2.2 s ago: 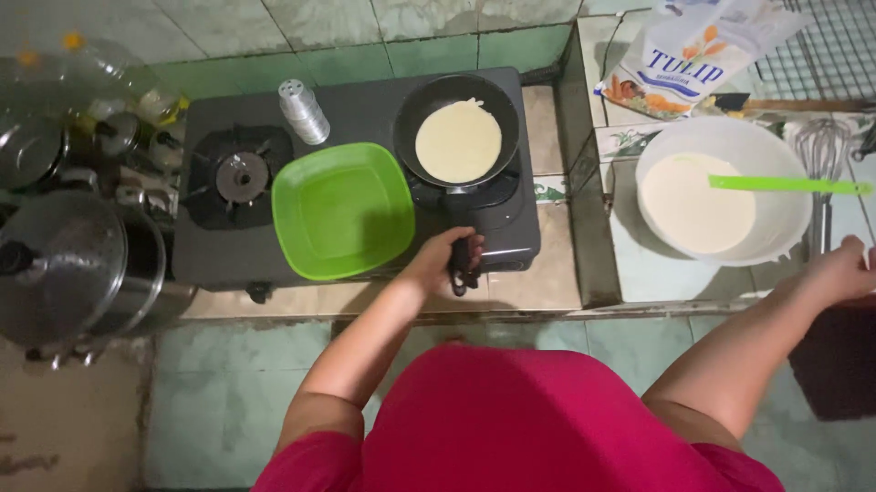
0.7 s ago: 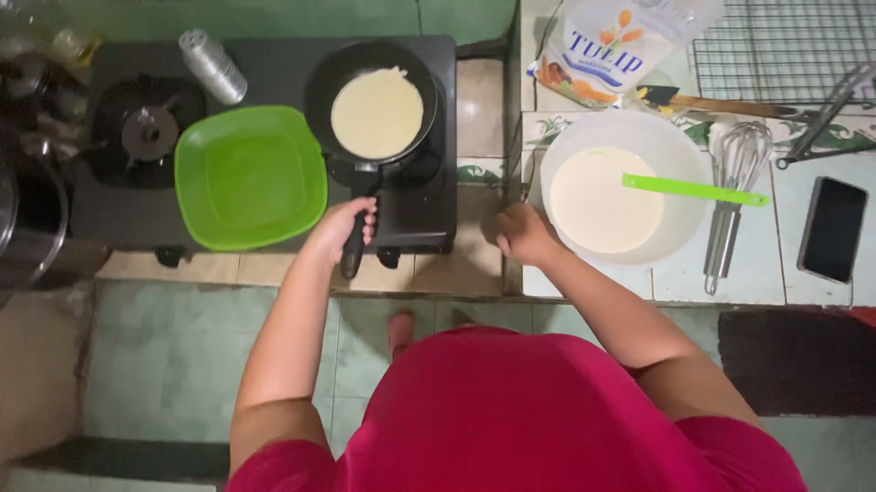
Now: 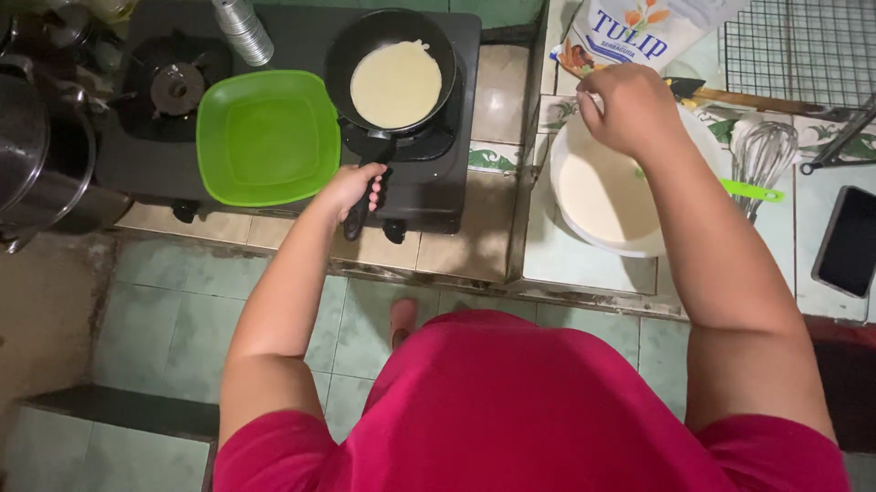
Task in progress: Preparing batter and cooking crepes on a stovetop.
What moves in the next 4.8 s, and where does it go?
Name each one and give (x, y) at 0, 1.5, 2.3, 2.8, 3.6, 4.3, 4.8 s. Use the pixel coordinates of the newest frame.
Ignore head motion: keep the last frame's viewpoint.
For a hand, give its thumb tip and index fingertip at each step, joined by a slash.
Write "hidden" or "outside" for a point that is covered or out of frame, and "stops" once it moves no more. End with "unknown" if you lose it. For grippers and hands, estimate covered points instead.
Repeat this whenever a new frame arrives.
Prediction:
black frying pan: (391, 74) (390, 70) (320, 61) (206, 112) (167, 81) (476, 51) (527, 52)
green plastic ladle: (732, 189) (732, 189) (732, 189) (732, 189) (732, 189) (732, 189) (695, 169)
pale yellow cooked crepe: (396, 85) (396, 85) (329, 72) (299, 107) (260, 153) stops
left hand: (384, 167)/(377, 177) (387, 167)/(380, 178) (327, 164)/(328, 175) (245, 219)/(234, 231) (234, 177)/(224, 188) (453, 187)/(444, 205) (481, 188)/(474, 202)
right hand: (583, 96)/(586, 93) (566, 120)/(588, 96) (571, 120)/(593, 101) (571, 124)/(597, 109) (640, 99)/(657, 81) (783, 165)/(777, 165) (751, 143)/(713, 164)

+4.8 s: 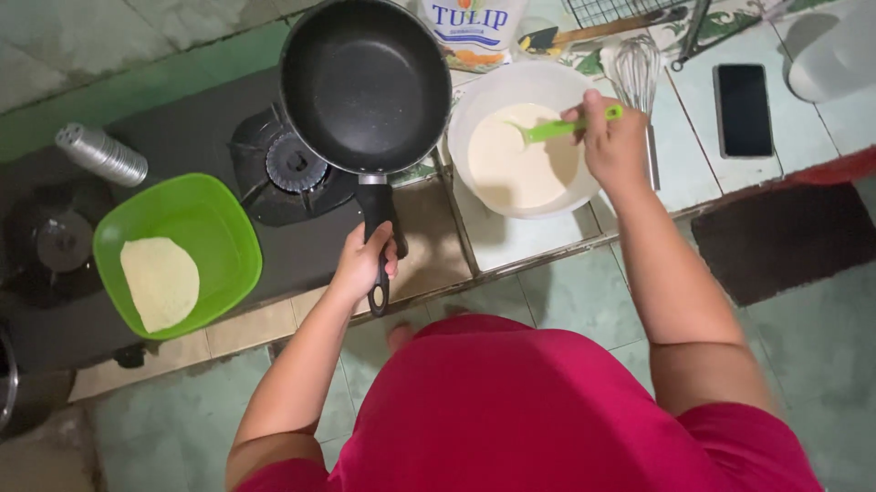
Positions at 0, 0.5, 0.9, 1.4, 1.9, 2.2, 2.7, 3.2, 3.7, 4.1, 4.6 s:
black frying pan: (365, 86) (377, 86) (383, 93) (355, 67) (350, 60) (357, 73) (358, 76) (354, 78) (350, 81) (357, 92) (369, 103)
green plastic ladle: (558, 128) (587, 128) (584, 124) (577, 129) (584, 129) (579, 118) (564, 114) (595, 138) (641, 85) (596, 131) (586, 134)
left hand: (387, 224)/(387, 240) (380, 224)/(379, 235) (388, 228)/(388, 239) (383, 201)/(383, 213) (376, 197)/(377, 209) (376, 208)/(377, 218) (377, 214)/(374, 225) (371, 218)/(370, 229) (368, 223)/(367, 234) (370, 232)/(368, 243) (374, 239)/(372, 247)
right hand: (591, 88)/(572, 116) (630, 89)/(609, 115) (623, 86)/(605, 110) (612, 87)/(597, 111) (613, 90)/(601, 110) (616, 86)/(603, 101) (572, 110)/(581, 112) (634, 79)/(615, 120) (746, 41)/(693, 87) (646, 138)/(627, 149) (652, 101)/(619, 128)

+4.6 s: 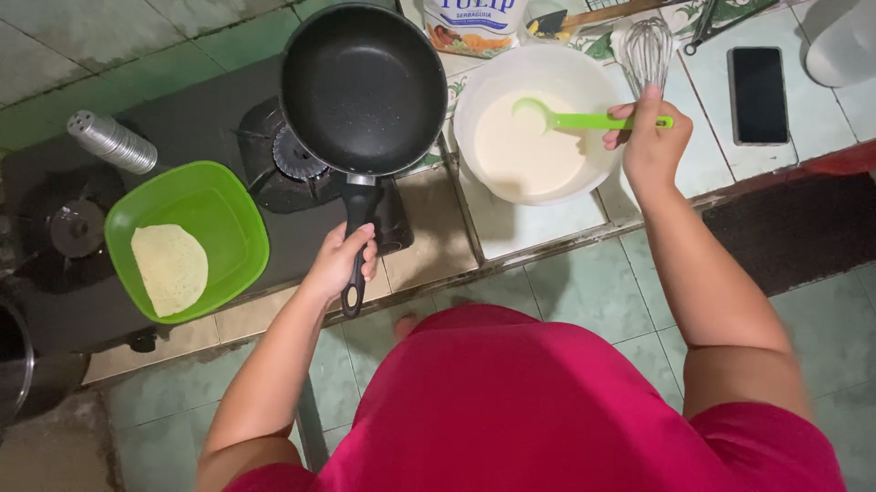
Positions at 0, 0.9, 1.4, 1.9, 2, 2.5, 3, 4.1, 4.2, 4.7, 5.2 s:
black frying pan: (364, 90) (372, 103) (376, 104) (376, 105) (375, 104) (376, 103) (376, 104) (377, 110) (379, 113) (381, 112) (377, 119)
green plastic ladle: (586, 122) (594, 101) (590, 120) (605, 96) (600, 106) (592, 117) (609, 117) (612, 82) (615, 77) (608, 78) (497, 49)
left hand: (369, 227)/(367, 235) (373, 234)/(373, 244) (374, 233)/(374, 243) (375, 233)/(373, 245) (375, 233)/(373, 245) (376, 232)/(376, 242) (374, 231)/(373, 243) (377, 230)/(378, 245) (377, 231)/(378, 244) (379, 231)/(379, 248) (380, 237)/(380, 251)
right hand: (653, 87)/(620, 116) (676, 51)/(642, 91) (667, 71)/(638, 104) (696, 39)/(665, 74) (685, 47)/(655, 85) (632, 108)/(617, 123) (705, 65)/(672, 99) (720, 18)/(682, 56) (726, 12)/(686, 51) (711, 13)/(676, 51) outside/(552, 10)

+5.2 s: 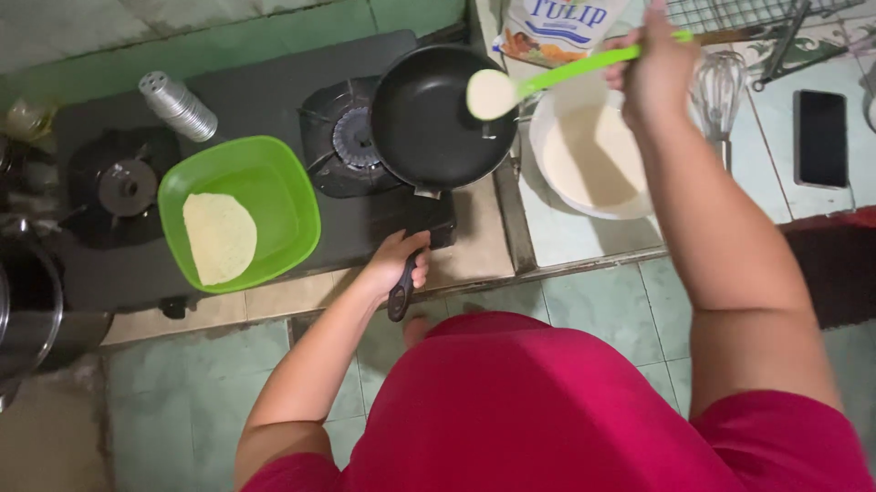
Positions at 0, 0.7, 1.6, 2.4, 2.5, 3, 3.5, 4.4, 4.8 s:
black frying pan: (443, 118) (400, 81) (386, 94) (395, 87) (399, 76) (383, 22) (380, 12) (348, 72) (346, 105)
green plastic ladle: (575, 68) (443, 49) (444, 57) (424, 26) (424, 16) outside outside (439, 51) (420, 80)
left hand: (425, 234)/(423, 248) (396, 216)/(392, 231) (375, 187)/(375, 201) (399, 183)/(404, 193) (400, 182)/(407, 193) (401, 170)/(410, 182) (394, 168)/(392, 179) (325, 161)/(319, 177) (314, 180)/(306, 192)
right hand: outside/(638, 39) (477, 23)/(468, 48) (467, 37)/(468, 67) (436, 34)/(441, 35) (442, 22)/(445, 22) outside outside (478, 53)/(467, 51) (445, 88)/(435, 88)

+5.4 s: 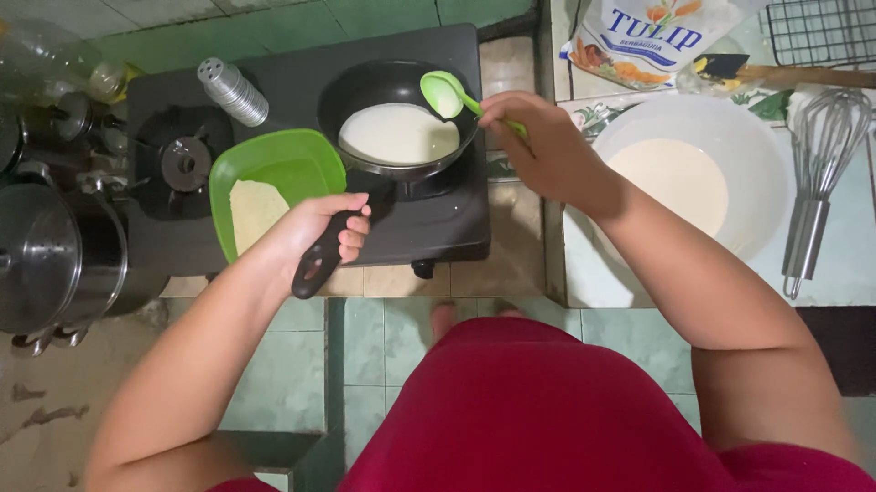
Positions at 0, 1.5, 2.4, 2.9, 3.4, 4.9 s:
black frying pan: (398, 120) (405, 91) (408, 136) (408, 139) (378, 99) (378, 99)
green plastic ladle: (472, 105) (673, 92) (743, 216) (728, 209) (717, 197) hidden
pale yellow cooked crepe: (256, 212) (256, 212) (256, 212) (256, 212) (256, 212) (284, 203)
left hand: (362, 196)/(359, 211) (426, 209)/(426, 221) (427, 219)/(429, 226) (422, 220)/(427, 228) (368, 221)/(383, 230) (310, 173)/(312, 160)
right hand: (495, 126)/(487, 118) (827, 113)/(783, 107) (826, 199)/(831, 186) (810, 199)/(823, 184) unknown

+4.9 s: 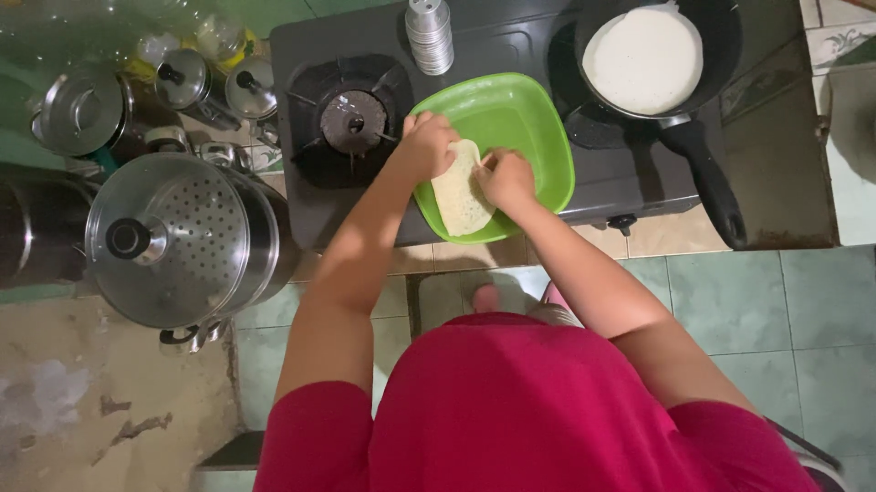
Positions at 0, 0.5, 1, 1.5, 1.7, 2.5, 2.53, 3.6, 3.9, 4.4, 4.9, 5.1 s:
pale yellow cooked crepe: (463, 189) (462, 204) (464, 192) (498, 185) (492, 193) (492, 196) (492, 196) (510, 192) (498, 197) (495, 198) (497, 199) (504, 199)
left hand: (453, 153)/(456, 139) (435, 170)/(431, 160) (437, 186)/(434, 174) (453, 209)/(455, 202) (452, 213)/(453, 202) (463, 196)/(463, 184) (463, 196)/(463, 184) (503, 197)/(502, 178) (472, 198)/(475, 181) (464, 197)/(469, 186) (468, 201)/(470, 188) (483, 202)/(481, 183)
right hand: (476, 172)/(486, 168) (469, 193)/(469, 185) (492, 187)/(492, 175) (500, 234)/(495, 222) (526, 213)/(522, 202) (524, 157)/(525, 143) (523, 158)/(525, 144) (555, 189)/(552, 171) (531, 186)/(532, 176) (529, 177)/(528, 166) (515, 170)/(532, 154) (518, 156)/(536, 143)

